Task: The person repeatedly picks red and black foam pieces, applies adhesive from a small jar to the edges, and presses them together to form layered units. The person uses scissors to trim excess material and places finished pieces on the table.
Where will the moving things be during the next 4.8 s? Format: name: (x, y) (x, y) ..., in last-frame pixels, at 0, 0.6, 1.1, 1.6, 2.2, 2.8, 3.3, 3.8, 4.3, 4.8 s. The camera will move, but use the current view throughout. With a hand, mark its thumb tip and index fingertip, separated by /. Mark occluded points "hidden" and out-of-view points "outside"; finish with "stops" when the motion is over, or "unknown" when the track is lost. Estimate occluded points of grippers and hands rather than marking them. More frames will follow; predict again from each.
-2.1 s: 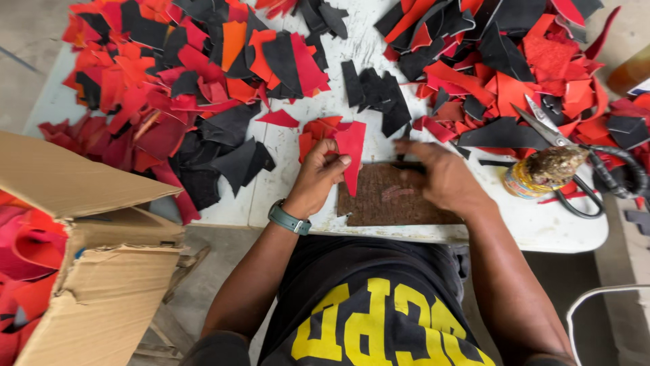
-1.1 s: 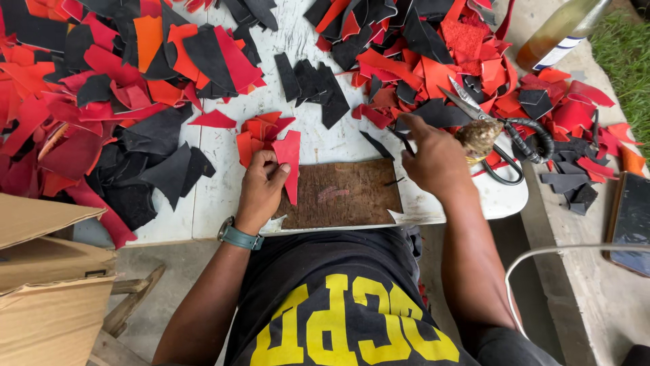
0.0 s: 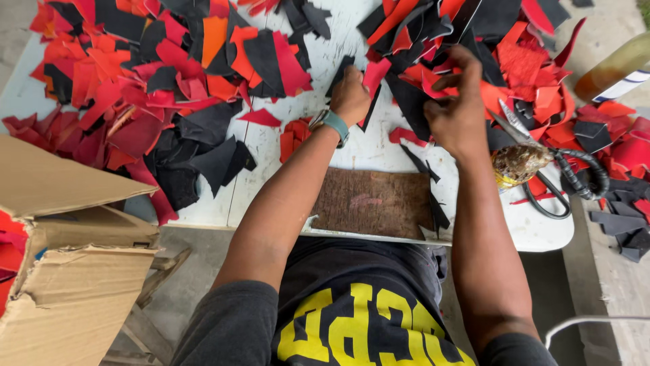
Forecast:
red tapered foam piece: (374, 76) (322, 128) (321, 159) (322, 160) (320, 171) (317, 167) (334, 176) (331, 167) (342, 157) (343, 159)
black triangular foam piece: (410, 103) (399, 156) (380, 200) (392, 213) (376, 199) (355, 204) (364, 195) (406, 158) (363, 182) (365, 180)
left hand: (371, 69)/(365, 61) (326, 135)/(319, 123) (326, 178)/(318, 154) (324, 172)/(317, 152) (322, 184)/(312, 162) (320, 179)/(312, 159) (333, 185)/(334, 171) (338, 186)/(333, 162) (342, 179)/(341, 153) (341, 183)/(342, 158)
right hand: (434, 105)/(451, 57) (418, 158)/(430, 124) (411, 221)/(393, 167) (426, 227)/(402, 169) (410, 205)/(380, 162) (382, 245)/(361, 198) (373, 190)/(375, 162) (411, 175)/(419, 150) (370, 195)/(368, 169) (370, 193)/(370, 163)

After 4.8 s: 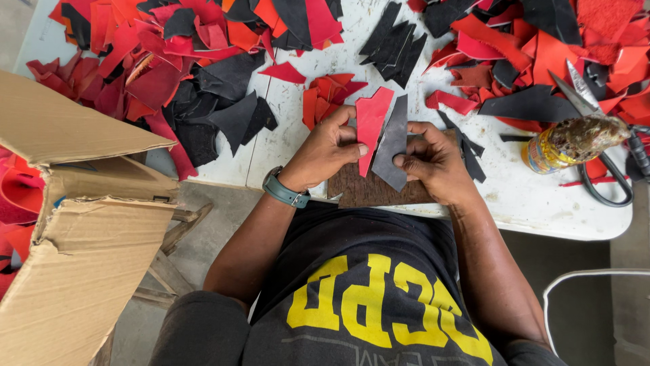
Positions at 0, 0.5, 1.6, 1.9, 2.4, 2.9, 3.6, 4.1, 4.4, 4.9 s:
red tapered foam piece: (371, 123) (370, 121) (372, 122) (372, 123) (372, 121) (373, 122) (389, 119) (386, 117) (385, 122) (387, 126)
black triangular foam piece: (392, 147) (390, 151) (392, 150) (391, 151) (391, 150) (391, 151) (408, 148) (406, 144) (404, 149) (410, 154)
left hand: (367, 150)/(370, 121) (369, 147)/(371, 116) (370, 148)/(371, 121) (371, 149)/(372, 122) (370, 147)/(372, 121) (371, 149)/(370, 124) (381, 166)/(384, 127) (382, 165)/(376, 130) (387, 145)/(386, 123) (390, 146)/(390, 119)
right hand: (397, 162)/(399, 129) (395, 166)/(397, 131) (397, 165)/(400, 129) (397, 165)/(400, 129) (397, 166)/(400, 129) (396, 166)/(398, 129) (398, 164)/(406, 126) (388, 170)/(403, 123) (395, 162)/(400, 136) (401, 155)/(406, 140)

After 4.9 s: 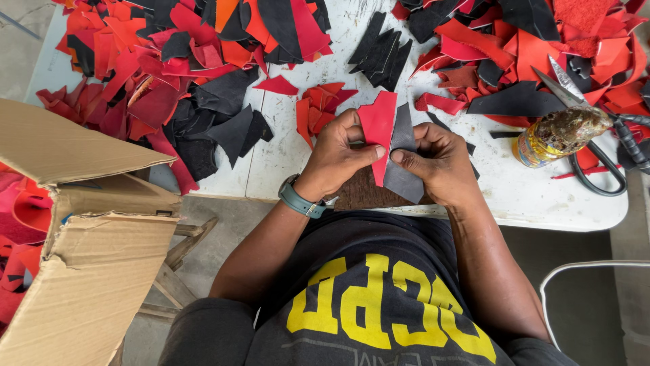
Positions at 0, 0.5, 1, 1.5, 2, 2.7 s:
red tapered foam piece: (379, 130) (374, 141) (373, 147) (377, 149) (379, 135) (384, 135)
black triangular foam piece: (403, 156) (397, 162) (398, 171) (404, 169) (401, 158) (414, 157)
left hand: (383, 149)/(382, 123) (381, 145)/(380, 126) (382, 144)/(378, 132) (386, 134)/(389, 132) (385, 135)/(387, 110) (388, 158)/(371, 102)
right hand: (394, 157)/(399, 143) (398, 149)/(403, 134) (398, 149)/(403, 137) (401, 138)/(402, 133) (404, 138)/(409, 115) (411, 157)/(430, 106)

